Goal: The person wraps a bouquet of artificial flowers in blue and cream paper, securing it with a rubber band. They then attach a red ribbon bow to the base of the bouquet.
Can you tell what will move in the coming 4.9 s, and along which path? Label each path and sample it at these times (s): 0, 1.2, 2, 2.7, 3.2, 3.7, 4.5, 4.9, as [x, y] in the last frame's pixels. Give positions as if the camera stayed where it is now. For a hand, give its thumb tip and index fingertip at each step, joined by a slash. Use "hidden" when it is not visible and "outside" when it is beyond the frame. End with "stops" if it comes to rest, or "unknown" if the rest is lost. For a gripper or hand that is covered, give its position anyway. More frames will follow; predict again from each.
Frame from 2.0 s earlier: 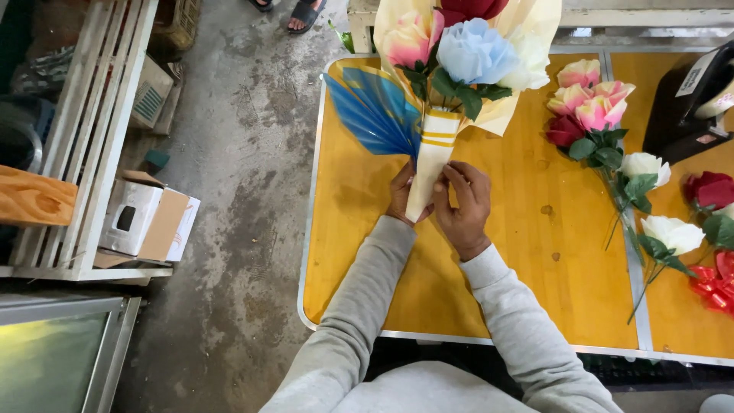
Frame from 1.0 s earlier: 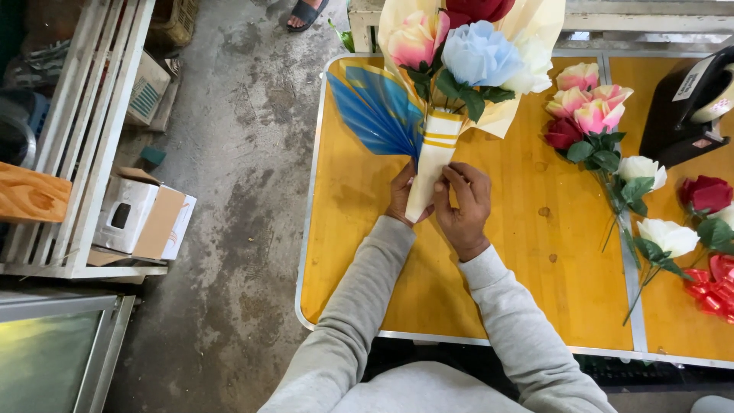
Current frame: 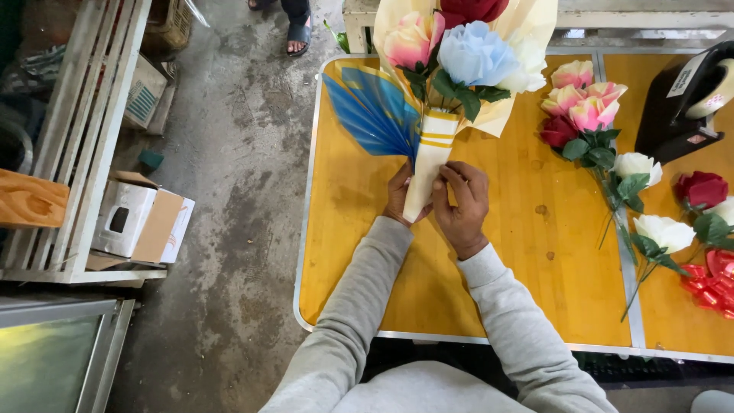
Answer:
artificial flower bouquet in cream paper: [458, 76] [494, 100] [492, 92] [490, 89] [504, 91] [513, 87] [506, 89] [503, 86]
blue pleated paper fan: [374, 112] [403, 115] [421, 119] [420, 114] [434, 104] [394, 100] [412, 104] [433, 100]
left hand: [411, 153]/[435, 162] [436, 156]/[454, 162] [446, 164]/[443, 166] [440, 154]/[432, 151] [454, 160]/[449, 148] [404, 151]/[410, 151] [421, 154]/[425, 150] [445, 163]/[449, 146]
right hand: [436, 179]/[442, 167] [456, 167]/[466, 145] [464, 157]/[484, 137] [456, 156]/[473, 134] [462, 157]/[478, 138] [474, 156]/[485, 137] [461, 155]/[481, 135] [464, 154]/[476, 135]

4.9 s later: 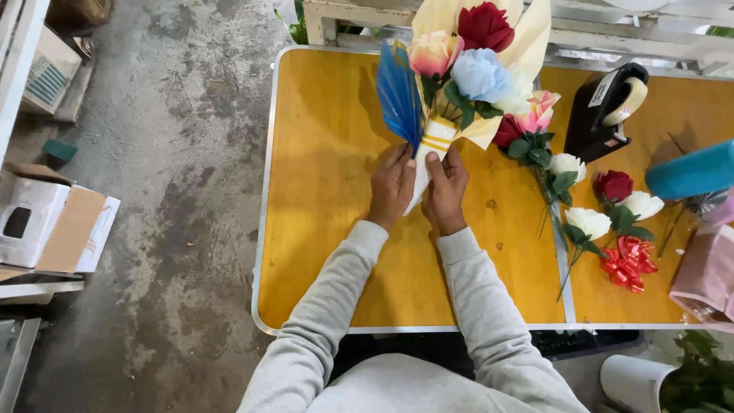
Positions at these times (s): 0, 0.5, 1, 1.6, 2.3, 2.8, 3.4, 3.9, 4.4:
artificial flower bouquet in cream paper: [464, 87] [447, 91] [429, 90] [422, 92] [400, 90] [401, 92] [414, 96] [399, 89] [434, 93]
blue pleated paper fan: [399, 96] [384, 105] [366, 116] [365, 122] [363, 140] [365, 139] [382, 142] [359, 128] [373, 120]
left hand: [411, 160]/[413, 143] [404, 153]/[404, 157] [406, 153]/[398, 152] [406, 154]/[401, 157] [413, 155]/[407, 156] [402, 157]/[400, 161] [420, 161]/[416, 163] [393, 159]/[399, 158] [401, 161]/[428, 154]
right hand: [428, 152]/[438, 134] [424, 161]/[442, 142] [419, 164]/[434, 140] [414, 173]/[430, 148] [416, 168]/[424, 164] [412, 171]/[421, 177] [417, 172]/[423, 180] [424, 170]/[431, 160] [645, 117]/[634, 144]

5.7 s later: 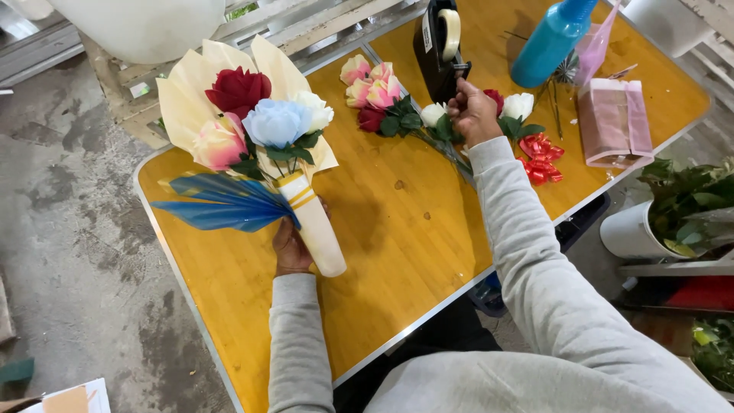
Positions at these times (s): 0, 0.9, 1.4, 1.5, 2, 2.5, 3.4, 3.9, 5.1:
artificial flower bouquet in cream paper: [264, 140] [259, 138] [273, 152] [274, 153] [290, 152] [287, 158] [285, 159] [287, 162] [249, 163]
blue pleated paper fan: [227, 203] [232, 200] [252, 185] [258, 183] [284, 170] [296, 161] [267, 181] [246, 200] [283, 152]
strip of clear tape: [459, 69] [468, 73] [328, 228] [310, 222] [307, 204] [319, 197] [312, 198] hidden hidden
left hand: [287, 209]/[301, 189] [291, 209]/[300, 192] [293, 201]/[295, 204] [295, 201]/[295, 203] [309, 198]/[303, 197] [314, 199]/[306, 197] [304, 204]/[301, 198] [303, 209]/[299, 201] [298, 199]/[281, 195]
right hand: [457, 78]/[463, 89] [470, 78]/[471, 90] [335, 231]/[327, 228] [317, 226]/[309, 225] [311, 202]/[316, 203] [323, 194]/[330, 193] [312, 195]/[327, 185] [315, 207]/[322, 188] [301, 199]/[294, 195]

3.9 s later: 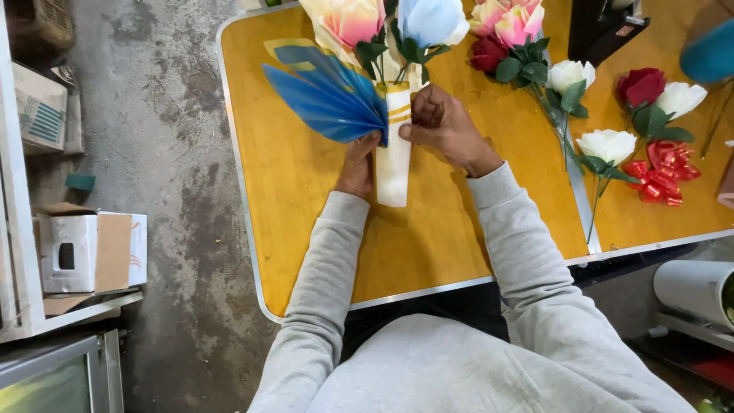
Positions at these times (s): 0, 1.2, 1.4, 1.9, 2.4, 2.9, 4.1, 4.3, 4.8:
artificial flower bouquet in cream paper: [388, 69] [349, 55] [354, 55] [346, 59] [329, 71] [308, 50] [325, 48] stops
blue pleated paper fan: [329, 98] [390, 55] [408, 49] [424, 43] [384, 46] [362, 41] [395, 104] stops
strip of clear tape: hidden hidden hidden hidden hidden hidden hidden [636, 23] [624, 38]
left hand: [384, 130]/[381, 118] [383, 116]/[367, 105] [358, 116]/[366, 112] [364, 115]/[360, 115] [360, 126]/[374, 111] [368, 120]/[371, 100] [371, 127]/[375, 106] [374, 133]/[373, 108] [374, 134]/[373, 106]
right hand: [398, 132]/[413, 113] [389, 117]/[384, 109] [401, 112]/[392, 100] [402, 115]/[397, 95] [400, 128]/[389, 107] [394, 123]/[391, 105] unknown

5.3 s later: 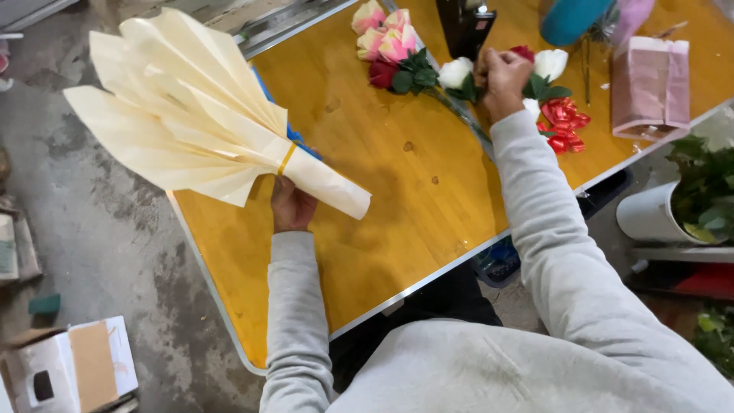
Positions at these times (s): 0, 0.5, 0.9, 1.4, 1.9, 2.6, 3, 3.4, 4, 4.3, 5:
artificial flower bouquet in cream paper: [218, 124] [226, 130] [262, 125] [252, 127] [159, 179] [348, 229] [347, 230] [343, 226] [354, 235] [352, 235] [349, 233]
blue pleated paper fan: [292, 133] [289, 140] [311, 150] [299, 108] [182, 113] [332, 215] [338, 221] [328, 210] [344, 218] [341, 217] [334, 216]
strip of clear tape: [482, 52] [328, 165] [312, 177] [341, 156] [331, 134] [317, 179] [320, 178] [316, 147] [315, 176] [316, 173] [323, 171]
left hand: [284, 176]/[293, 145] [275, 174]/[281, 156] [285, 164]/[281, 149] [278, 169]/[288, 152] [277, 163]/[268, 168] [305, 193]/[314, 185] [313, 194]/[317, 182] [306, 190]/[307, 181] [323, 195]/[322, 191] [318, 197]/[320, 191] [318, 194]/[316, 183]
right hand: [485, 50]/[489, 57] [336, 160]/[339, 166] [319, 173]/[327, 179] [351, 153]/[353, 159] [352, 132]/[345, 138] [326, 167]/[332, 175] [323, 170]/[312, 173] [327, 155]/[325, 159] [326, 174]/[327, 180] [325, 172]/[328, 178] [332, 169]/[330, 171]

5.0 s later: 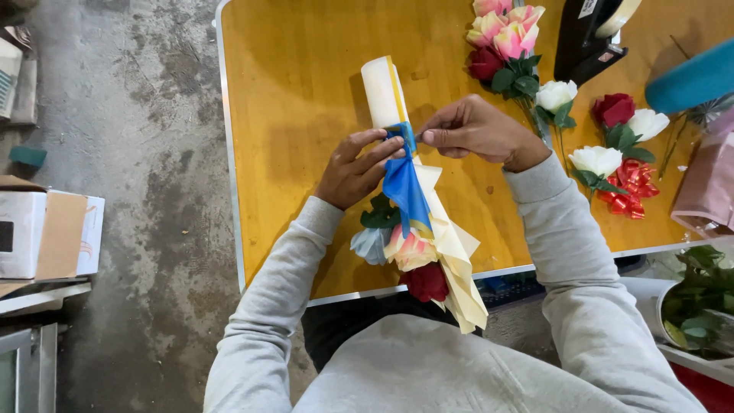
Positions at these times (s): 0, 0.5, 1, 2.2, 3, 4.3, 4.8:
artificial flower bouquet in cream paper: [415, 209] [410, 209] [352, 207] [277, 110] [363, 59] [377, 65] [397, 55]
blue pleated paper fan: [407, 187] [404, 189] [310, 119] [375, 103] hidden [359, 75] [326, 60]
strip of clear tape: [413, 138] [423, 137] [395, 135] hidden hidden hidden hidden
left hand: [399, 158]/[405, 147] [396, 160]/[407, 151] [388, 160]/[389, 138] [374, 140]/[347, 100] [388, 117]/[375, 97] [385, 115]/[371, 102] [372, 108]/[367, 105]
right hand: [424, 139]/[419, 140] [435, 132]/[431, 113] [404, 128]/[423, 137] [388, 138]/[409, 141] [403, 118]/[401, 106] [391, 124]/[400, 110] [400, 117]/[403, 96]

